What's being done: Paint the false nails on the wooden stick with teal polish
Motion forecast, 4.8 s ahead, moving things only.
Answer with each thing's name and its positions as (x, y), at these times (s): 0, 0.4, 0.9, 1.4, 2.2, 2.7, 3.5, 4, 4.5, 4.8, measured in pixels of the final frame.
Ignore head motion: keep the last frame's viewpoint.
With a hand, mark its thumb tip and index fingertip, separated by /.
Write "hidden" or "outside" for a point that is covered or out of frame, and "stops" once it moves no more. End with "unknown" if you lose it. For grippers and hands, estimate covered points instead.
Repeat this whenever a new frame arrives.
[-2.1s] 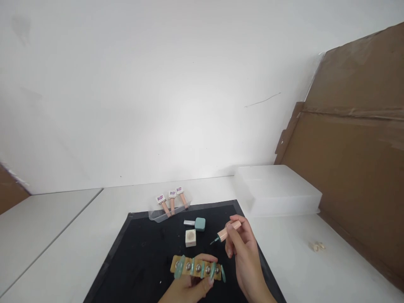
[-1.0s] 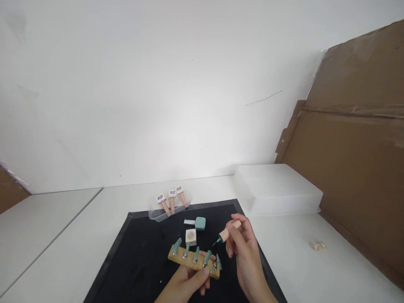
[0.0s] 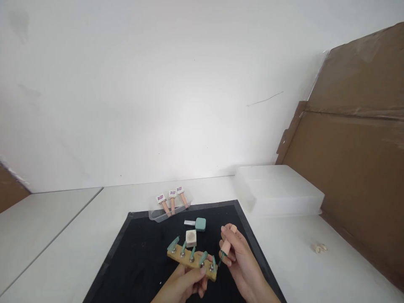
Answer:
left hand: (205, 265)/(212, 259) (207, 266)/(213, 261) (208, 268)/(212, 263) (206, 268)/(210, 261) (208, 275)/(212, 268) (210, 275)/(213, 268) (209, 282)/(214, 274) (209, 279)/(213, 271) stops
right hand: (223, 225)/(231, 241) (220, 230)/(226, 240) (218, 231)/(225, 238) (222, 227)/(228, 235) (219, 230)/(226, 236) stops

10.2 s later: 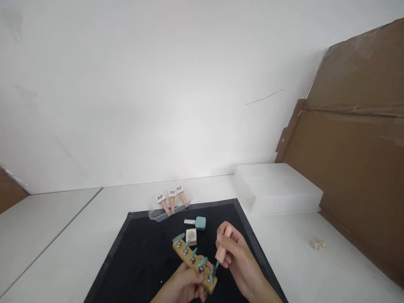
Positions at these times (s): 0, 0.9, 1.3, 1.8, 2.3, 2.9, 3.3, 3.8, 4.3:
right hand: (217, 231)/(222, 240) (214, 240)/(221, 247) (216, 232)/(223, 242) (219, 230)/(225, 241) (214, 234)/(220, 242) (221, 226)/(222, 235) (215, 234)/(219, 241) (217, 230)/(222, 240) (219, 228)/(222, 237)

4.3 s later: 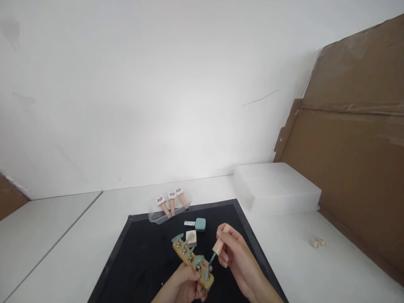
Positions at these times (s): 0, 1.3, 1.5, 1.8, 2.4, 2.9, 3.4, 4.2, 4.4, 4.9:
pink-handled nail polish brush: (220, 244) (220, 243) (222, 244) (218, 251) stops
right hand: (217, 229)/(221, 238) (218, 229)/(222, 238) (219, 230)/(222, 238) (213, 238)/(219, 244) (212, 238)/(218, 244) (211, 240)/(217, 246) (214, 237)/(220, 243) (212, 239)/(218, 246) stops

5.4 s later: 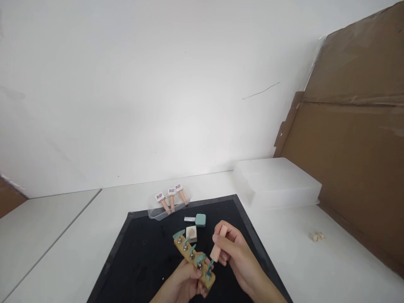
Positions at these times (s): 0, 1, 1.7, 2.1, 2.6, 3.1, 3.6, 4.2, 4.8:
pink-handled nail polish brush: (218, 247) (219, 242) (215, 246) (214, 246) (213, 244) (211, 244) (214, 239) (215, 247) (216, 244)
left hand: (202, 271)/(208, 263) (202, 273)/(207, 264) (201, 270)/(208, 262) (200, 266)/(208, 263) (197, 264)/(208, 261) stops

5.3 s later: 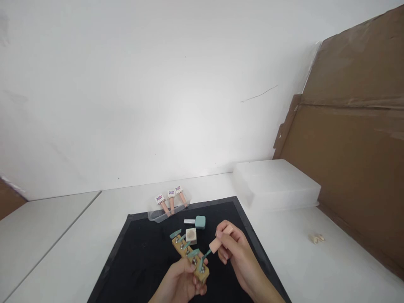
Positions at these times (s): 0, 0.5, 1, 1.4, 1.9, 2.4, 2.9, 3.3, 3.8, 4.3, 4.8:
pink-handled nail polish brush: (218, 242) (216, 245) (219, 242) (217, 251) (217, 245) (217, 255) (219, 244) (222, 243) (223, 249) (217, 256) (217, 255)
left hand: (197, 265)/(205, 261) (197, 265)/(206, 261) (196, 266)/(205, 260) (197, 265)/(203, 259) (197, 266)/(207, 262) (197, 264)/(204, 259) (196, 265)/(205, 261) (196, 265)/(205, 260) (202, 269)/(205, 262) (209, 271)/(209, 264) (209, 276)/(209, 269)
right hand: (216, 229)/(219, 239) (213, 233)/(216, 243) (217, 232)/(219, 240) (214, 241)/(217, 250) (215, 236)/(218, 246) (215, 247)/(218, 259) (217, 239)/(218, 252) (222, 232)/(222, 246) (222, 232)/(220, 251) (217, 242)/(215, 259) (215, 242)/(218, 258)

